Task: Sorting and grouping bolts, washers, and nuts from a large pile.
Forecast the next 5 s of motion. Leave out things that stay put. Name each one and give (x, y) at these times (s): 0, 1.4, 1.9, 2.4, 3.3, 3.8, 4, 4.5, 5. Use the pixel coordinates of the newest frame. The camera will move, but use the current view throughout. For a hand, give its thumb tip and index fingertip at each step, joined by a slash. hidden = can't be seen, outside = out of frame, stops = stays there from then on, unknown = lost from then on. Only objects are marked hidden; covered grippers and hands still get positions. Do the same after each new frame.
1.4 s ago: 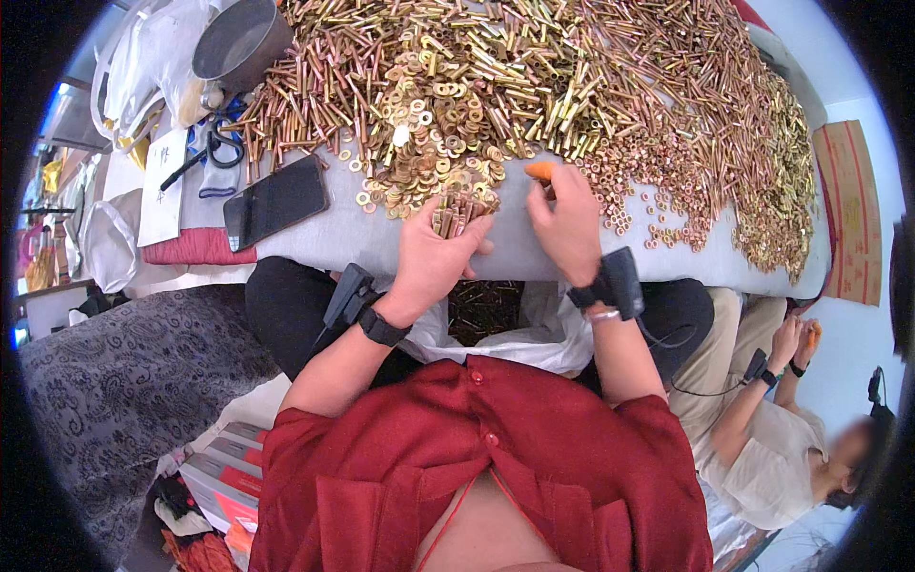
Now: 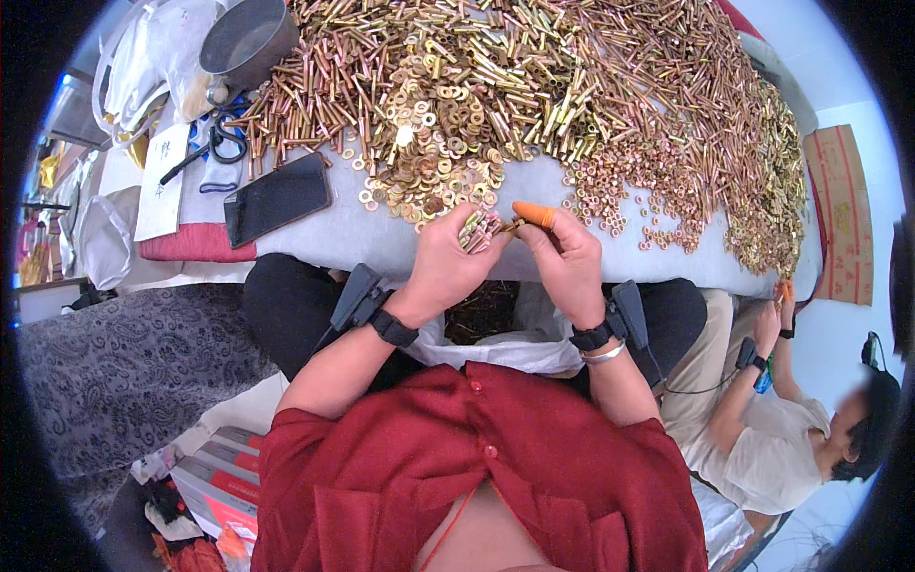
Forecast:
bunch of brass bolts: (479, 230) (475, 224) (475, 225) (473, 226) (458, 210) (474, 232) (463, 220) (454, 216) (462, 233)
brass sleeved bolt: (508, 226) (505, 216) (505, 217) (500, 218) (499, 204) (523, 277) hidden hidden hidden
left hand: (503, 238)/(493, 230) (502, 229)/(486, 218) (503, 230)/(490, 217) (505, 231)/(491, 218) (493, 214)/(493, 208) (511, 254)/(505, 250) (488, 218)/(496, 213) (475, 203)/(484, 212) (477, 218)/(503, 230)
right hand: (523, 231)/(520, 208) (521, 217)/(516, 203) (525, 215)/(521, 200) (519, 207)/(525, 201) (582, 190)/(506, 192) (514, 157)/(527, 132) (518, 171)/(531, 149) (524, 222)/(536, 206) (469, 288)/(477, 267)

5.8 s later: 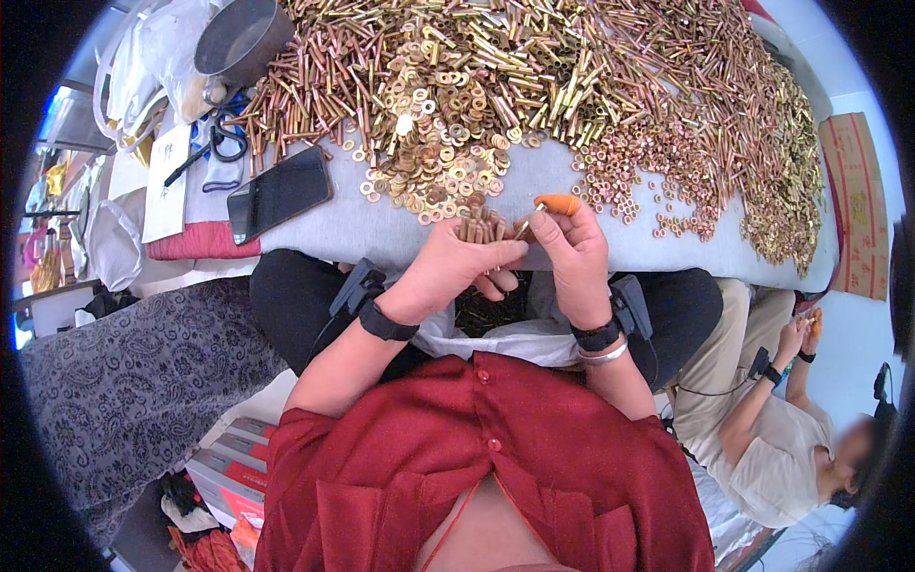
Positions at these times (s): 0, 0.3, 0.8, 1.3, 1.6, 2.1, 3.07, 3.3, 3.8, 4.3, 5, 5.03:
bunch of brass bolts: (480, 232) (460, 215) (455, 202) (469, 210) (467, 211) (463, 210) (469, 210) (468, 214) (479, 225) (479, 223) (454, 212) (453, 212)
brass sleeved bolt: (526, 223) (504, 207) (493, 196) (512, 205) (502, 211) (505, 204) (507, 205) (504, 207) (511, 216) (507, 215) (503, 201) (502, 199)
small hex nut: hidden hidden hidden hidden hidden hidden (555, 164) (520, 188) (520, 212) (514, 206) (507, 198) (505, 196)
brass washer: hidden hidden (536, 188) (521, 195) (509, 212) hidden hidden hidden hidden hidden hidden hidden
left hand: (523, 247)/(516, 245) (499, 219)/(502, 217) (489, 207)/(486, 200) (503, 218)/(499, 210) (505, 220)/(506, 215) (500, 213)/(493, 205) (500, 217)/(493, 205) (500, 218)/(494, 209) (506, 226)/(495, 220) (505, 224)/(499, 215) (496, 214)/(492, 206) (496, 212)/(491, 204)
right hand: (538, 217)/(537, 205) (521, 195)/(519, 191) (546, 201)/(552, 184) (527, 196)/(530, 193) (517, 227)/(520, 212) (573, 171)/(584, 169) (561, 174)/(565, 160) (530, 210)/(527, 194) (533, 215)/(525, 199) (525, 203)/(529, 196) (590, 185)/(525, 185) (588, 185)/(523, 187)

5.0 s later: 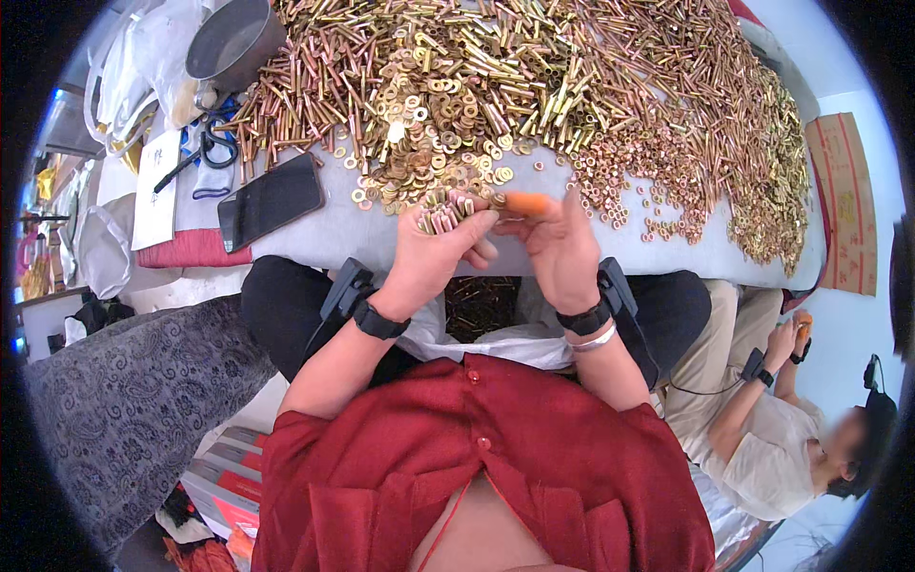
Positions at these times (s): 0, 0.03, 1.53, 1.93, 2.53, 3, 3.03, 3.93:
brass sleeved bolt: hidden hidden (501, 217) (499, 215) (483, 196) (492, 209) (492, 208) (494, 220)
right hand: (581, 187)/(516, 187) (579, 187)/(514, 189) (535, 211)/(523, 197) (517, 225)/(522, 199) (520, 183)/(526, 175) (509, 220)/(503, 203) (511, 219)/(505, 202) (512, 227)/(506, 211)

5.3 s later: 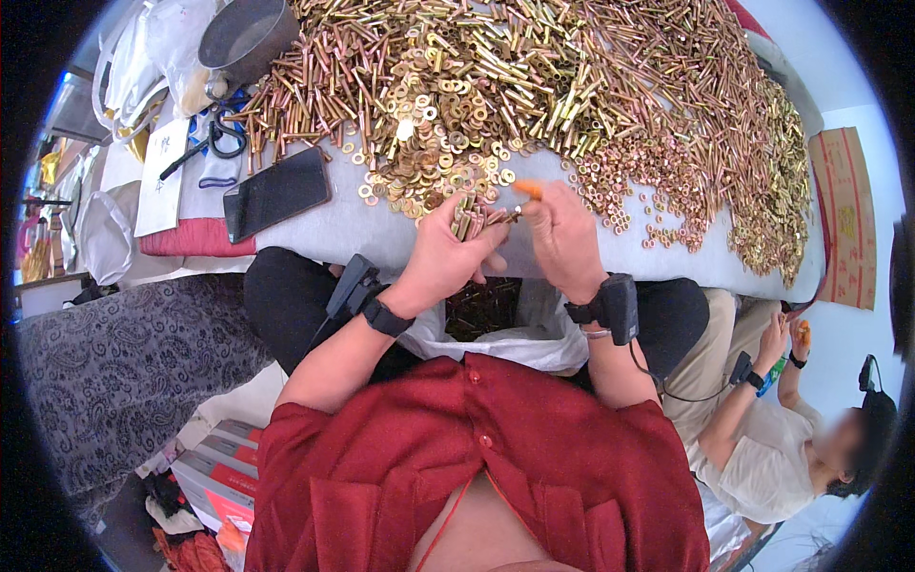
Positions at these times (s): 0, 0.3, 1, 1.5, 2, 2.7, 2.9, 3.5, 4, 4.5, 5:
bunch of brass bolts: (470, 220) (470, 219) (470, 220) (474, 228) (469, 222) (484, 240) (492, 246) (476, 230) (467, 221) (462, 213) (459, 213)
brass sleeved bolt: (512, 214) (507, 216) (509, 216) (503, 223) (511, 222) (526, 246) (523, 293) hidden hidden hidden hidden
brass sleeved bolt: hidden hidden hidden hidden hidden hidden hidden (505, 233) (504, 222) (501, 216) (499, 211)
brass washer: hidden hidden hidden hidden hidden hidden hidden hidden (509, 176) (505, 208) (502, 209)
left hand: (504, 229)/(495, 214) (502, 227)/(495, 212) (504, 228)/(495, 213) (501, 235)/(492, 219) (504, 230)/(496, 218) (519, 251)/(508, 245) (521, 261)/(511, 252) (508, 251)/(502, 244) (502, 232)/(496, 231) (495, 225)/(494, 220) (495, 222)/(488, 215)
right hand: (520, 209)/(520, 197) (525, 213)/(516, 203) (526, 215)/(519, 205) (522, 223)/(518, 208) (532, 207)/(514, 198) (527, 159)/(526, 157) (513, 135)/(521, 114) (539, 230)/(524, 215) (514, 194)/(524, 173) (519, 213)/(520, 206) (543, 203)/(552, 186)

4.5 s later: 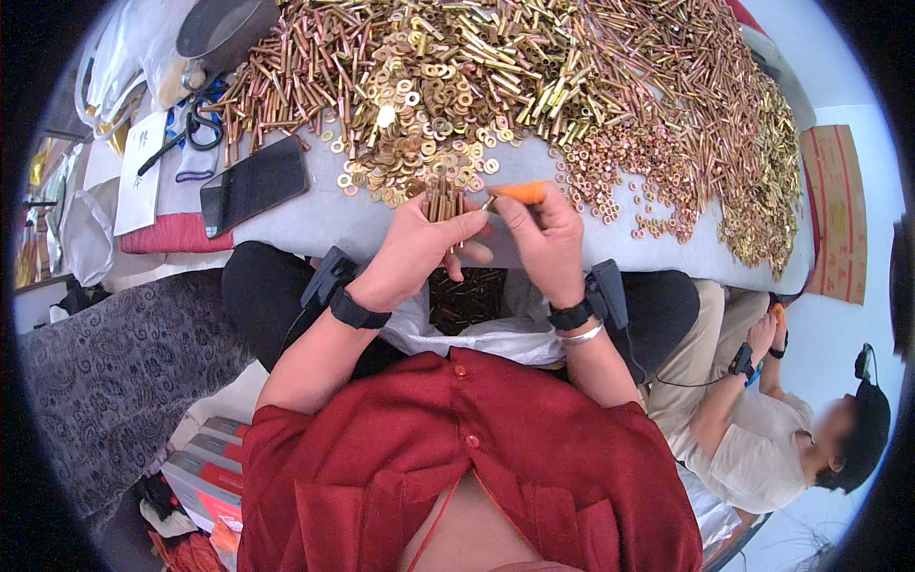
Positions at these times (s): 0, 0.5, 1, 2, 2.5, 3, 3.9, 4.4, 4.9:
brass sleeved bolt: hidden hidden hidden hidden hidden hidden (491, 217) (472, 191) (478, 202)
brass washer: hidden hidden hidden hidden hidden hidden hidden (494, 169) (481, 195)
right hand: (504, 201)/(505, 194) (530, 191)/(539, 174) (530, 177)/(530, 161) (513, 193)/(496, 189) (569, 177)/(523, 190) (552, 117)/(579, 97) (515, 221)/(498, 196) (504, 178)/(512, 164) (490, 209)/(495, 198)

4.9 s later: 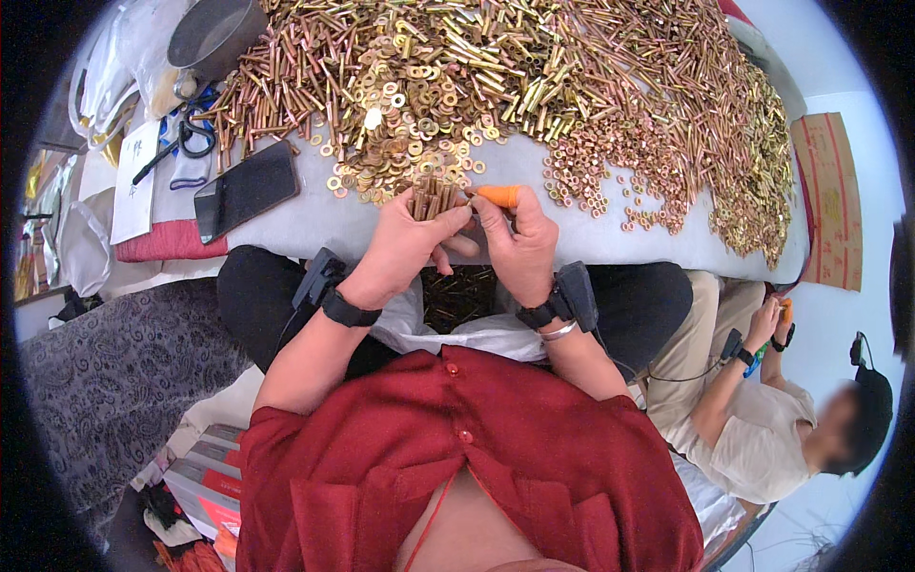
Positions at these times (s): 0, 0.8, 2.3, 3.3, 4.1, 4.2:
brass sleeve tube: hidden hidden hidden (521, 125) (494, 191) (493, 192)
right hand: (479, 206)/(483, 196) (544, 166)/(541, 153) (541, 176)/(489, 179) (515, 134)/(522, 105) (517, 183)/(517, 148) (517, 183)/(518, 147)

